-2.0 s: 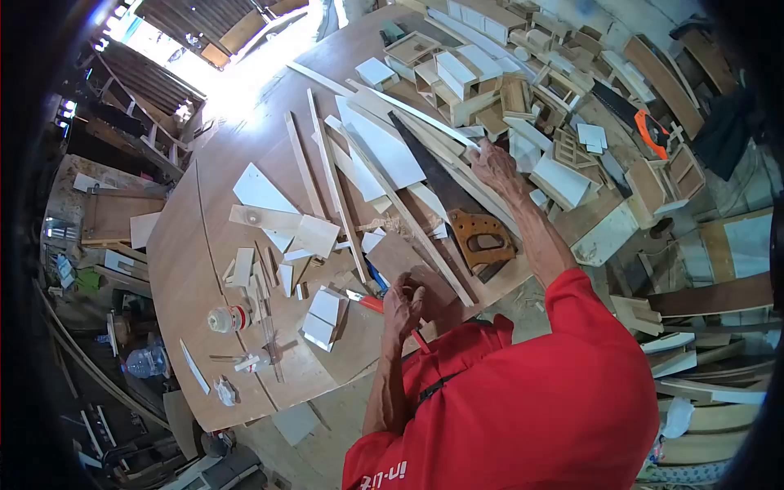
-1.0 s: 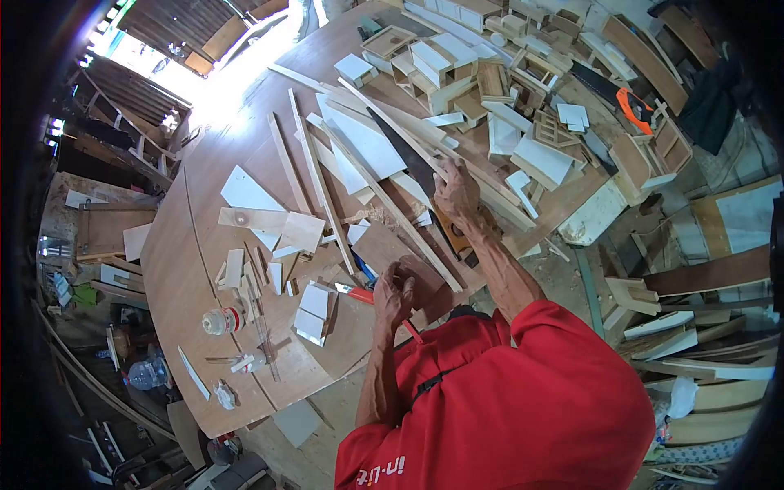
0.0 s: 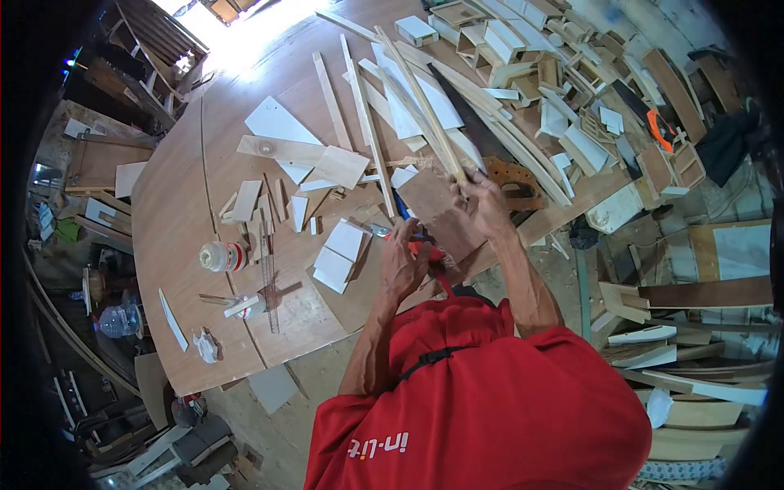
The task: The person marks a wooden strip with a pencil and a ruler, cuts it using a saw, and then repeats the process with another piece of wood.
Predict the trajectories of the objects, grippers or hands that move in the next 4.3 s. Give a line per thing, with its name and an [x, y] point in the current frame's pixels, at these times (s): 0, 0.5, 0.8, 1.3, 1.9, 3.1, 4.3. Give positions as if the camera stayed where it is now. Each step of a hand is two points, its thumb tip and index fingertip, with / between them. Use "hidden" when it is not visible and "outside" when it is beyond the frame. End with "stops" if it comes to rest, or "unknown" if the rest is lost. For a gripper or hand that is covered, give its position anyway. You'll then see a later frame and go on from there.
long thin wooden strip: [423, 104] [377, 167] [364, 182] [367, 188] [361, 162] [386, 163] [374, 199]
small white-topped wooden model: [341, 255] [341, 255] [341, 255] [341, 255] [341, 255] [320, 249] [286, 228]
left hand: [424, 246]/[418, 220] [369, 259]/[366, 243] [373, 238]/[384, 240] [369, 238]/[385, 231] [393, 258]/[403, 251] [330, 281]/[286, 259] [304, 251]/[262, 245]
right hand: [463, 180]/[455, 170] [404, 243]/[403, 229] [372, 273]/[376, 253] [392, 267]/[384, 259] [398, 269]/[395, 258] [418, 268]/[419, 263] [429, 290]/[427, 291]

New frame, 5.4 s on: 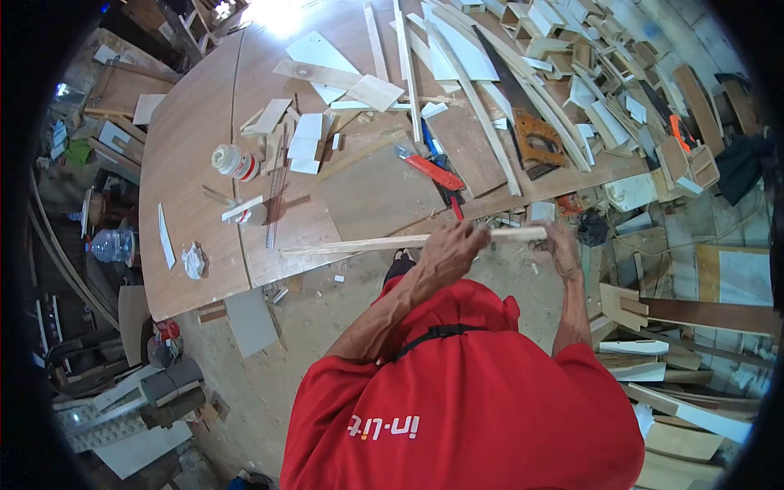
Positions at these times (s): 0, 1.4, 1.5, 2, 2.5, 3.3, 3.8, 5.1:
long thin wooden strip: [410, 241] [345, 216] [344, 214] stops
orange-red utility knife: [431, 170] [426, 166] [425, 166] [456, 156] [474, 141] [474, 141] [467, 134] [479, 139]
left hand: [480, 248]/[482, 234] [386, 195]/[384, 187] [386, 193]/[384, 185] [390, 196]/[386, 182] [392, 197]/[393, 182] [396, 195]/[397, 183] stops
right hand: [540, 218]/[526, 228] [449, 189]/[449, 168] [447, 189]/[449, 171] [468, 177]/[477, 162] [457, 167]/[467, 159] [426, 172]/[429, 181] [475, 127]/[471, 139] [416, 134]/[426, 124]

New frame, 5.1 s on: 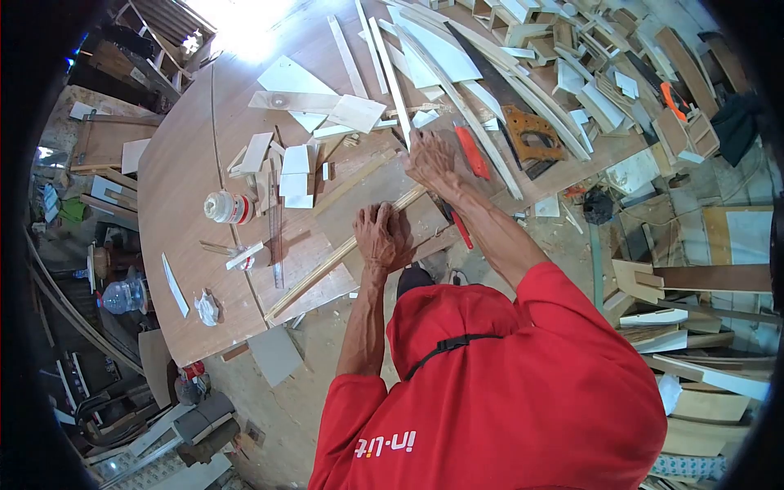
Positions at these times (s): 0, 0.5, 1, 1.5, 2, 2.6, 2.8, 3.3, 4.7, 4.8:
long thin wooden strip: [347, 246] [344, 247] [345, 245] [347, 246] [345, 250] [332, 261] [334, 259] [381, 143] [487, 118] [487, 118]
long pale wooden strip: [392, 83] [386, 73] [403, 69] [413, 77] [378, 119] [320, 106] [354, 115] [566, 161] [389, 262] [390, 272]
left hand: [397, 217]/[393, 206] [397, 216]/[391, 206] [397, 216]/[391, 205] [397, 216]/[392, 205] [388, 184]/[379, 175] [369, 202]/[373, 203] [389, 221]/[394, 222] [498, 271]/[503, 254] [487, 290]/[480, 277] [478, 306]/[472, 289]
right hand: [406, 152]/[414, 140] [404, 145]/[416, 131] [429, 127]/[422, 141] [439, 130]/[432, 139] [428, 222]/[418, 224] [407, 223]/[396, 210] [415, 224]/[408, 216] [481, 219]/[479, 209] [507, 272]/[505, 252] [506, 269]/[502, 249]

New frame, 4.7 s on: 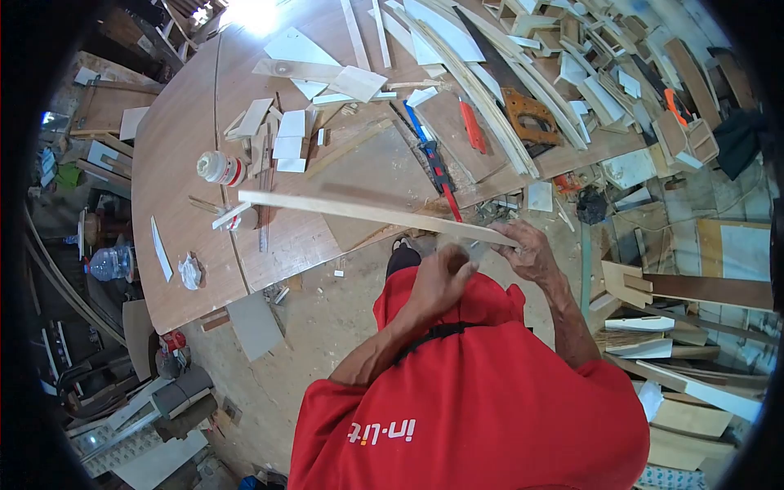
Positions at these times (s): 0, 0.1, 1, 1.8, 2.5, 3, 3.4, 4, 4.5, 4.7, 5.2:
long pale wooden strip: [374, 214] [374, 225] [357, 214] [355, 216] [343, 220] [344, 220] [344, 219] [342, 219] stops
orange-red utility knife: [473, 126] [473, 126] [473, 126] [473, 126] [473, 126] [473, 126] [473, 126] [473, 126] [477, 116] [483, 148] [452, 206]
left hand: [474, 262]/[467, 249] [463, 278]/[458, 261] [392, 205]/[393, 188] [383, 210]/[383, 190] [389, 207]/[385, 188] [413, 209]/[394, 179] [412, 188]/[410, 173] [412, 187]/[410, 174] [429, 207]/[411, 178] [426, 204]/[407, 175] [411, 199]/[411, 187]
right hand: [495, 247]/[494, 226] [495, 244]/[491, 223] [456, 183]/[460, 169] [443, 174]/[444, 165] [436, 172]/[439, 169] [460, 183]/[464, 178] [442, 193]/[452, 172] [454, 174]/[467, 164] [471, 133]/[485, 126] [493, 161]/[483, 158] [450, 223]/[453, 223]

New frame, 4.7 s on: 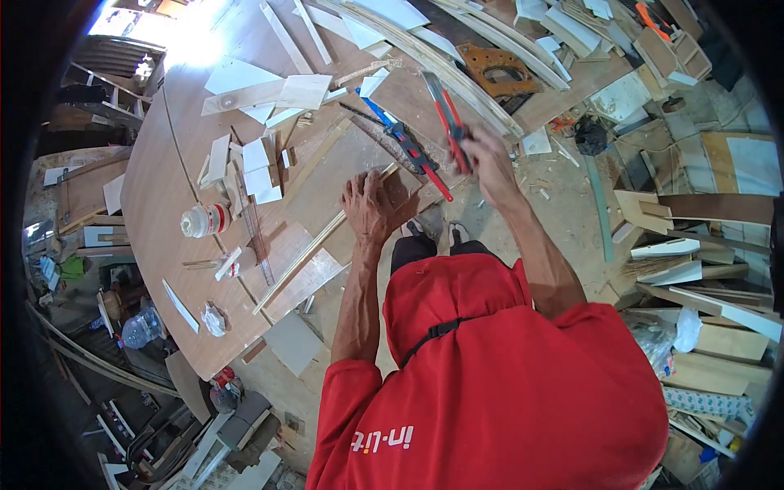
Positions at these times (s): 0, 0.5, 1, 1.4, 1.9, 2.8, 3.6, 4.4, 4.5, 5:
orange-red utility knife: [450, 125] [436, 192] [423, 197] [420, 196] [414, 190] [417, 194] [418, 190] [421, 195] [433, 177] [439, 99]
left hand: [410, 196]/[381, 173] [392, 196]/[389, 184] [397, 192]/[393, 184] [396, 191]/[393, 186] [402, 192]/[394, 185] [395, 191]/[393, 186] [396, 187]/[389, 177] [395, 186]/[390, 181] [396, 187]/[392, 182] [401, 182]/[393, 170]
right hand: [465, 137]/[453, 136] [439, 211]/[443, 208] [426, 210]/[431, 191] [424, 209]/[432, 189] [416, 215]/[427, 199] [421, 216]/[430, 204] [420, 205]/[426, 190] [424, 208]/[431, 198] [435, 197]/[441, 192] [434, 108]/[443, 98]

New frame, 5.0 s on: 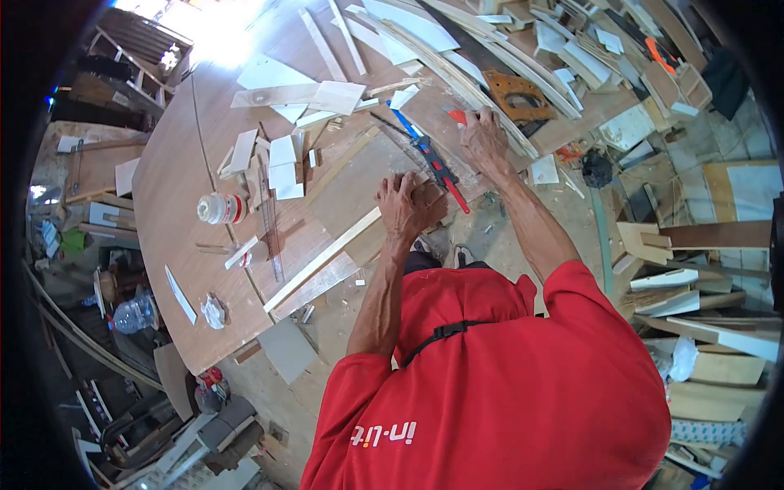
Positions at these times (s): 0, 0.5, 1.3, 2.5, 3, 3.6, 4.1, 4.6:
long pale wooden strip: [339, 243] [341, 240] [297, 252] [315, 274] [322, 267] stops
small white-topped wooden model: [285, 167] [285, 167] [285, 167] [296, 158] [349, 162] [352, 176] stops
left hand: [423, 191]/[417, 179] [395, 211]/[385, 195] [313, 223]/[299, 200] [324, 245]/[318, 235] [351, 227]/[345, 217] [352, 228]/[347, 222] stops
right hand: [459, 126]/[468, 118] [453, 121]/[463, 106] [312, 136]/[318, 132] [322, 124]/[325, 127] [389, 133]/[387, 137] [393, 147]/[396, 147] [393, 155]/[394, 154] [389, 165]/[394, 160]

